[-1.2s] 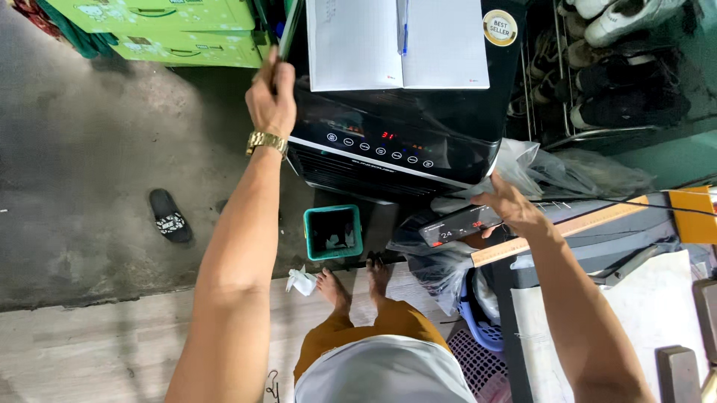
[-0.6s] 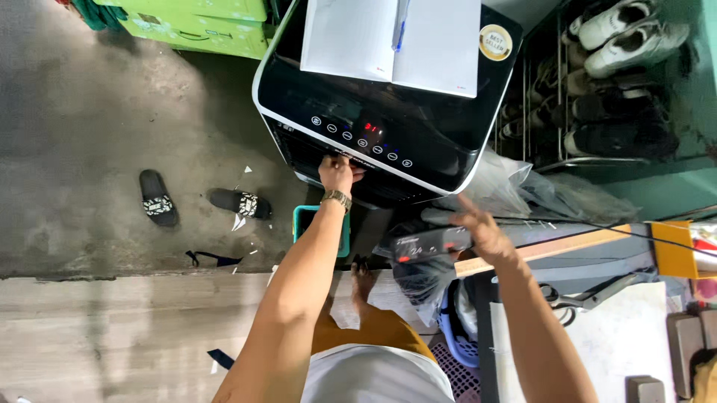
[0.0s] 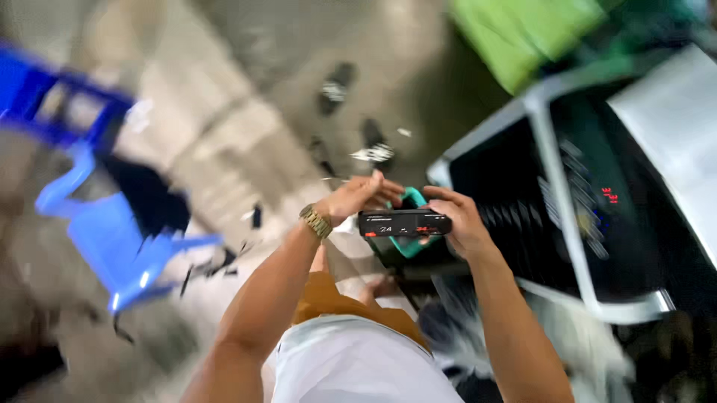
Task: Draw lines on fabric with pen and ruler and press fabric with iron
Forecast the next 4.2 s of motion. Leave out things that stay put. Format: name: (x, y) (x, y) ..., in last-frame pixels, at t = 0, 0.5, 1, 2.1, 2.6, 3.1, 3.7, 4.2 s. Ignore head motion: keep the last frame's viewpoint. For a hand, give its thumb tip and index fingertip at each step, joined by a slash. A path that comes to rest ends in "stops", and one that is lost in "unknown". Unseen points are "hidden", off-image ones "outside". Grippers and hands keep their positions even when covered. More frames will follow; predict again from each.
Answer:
black smartphone: (404, 223) (139, 251) (15, 285) outside outside outside hidden hidden
left hand: (382, 168)/(403, 187) (98, 259)/(134, 266) outside/(24, 302) outside outside outside outside outside
right hand: (427, 206)/(421, 189) (128, 213)/(137, 214) (75, 190)/(97, 155) outside/(0, 390) outside outside outside outside

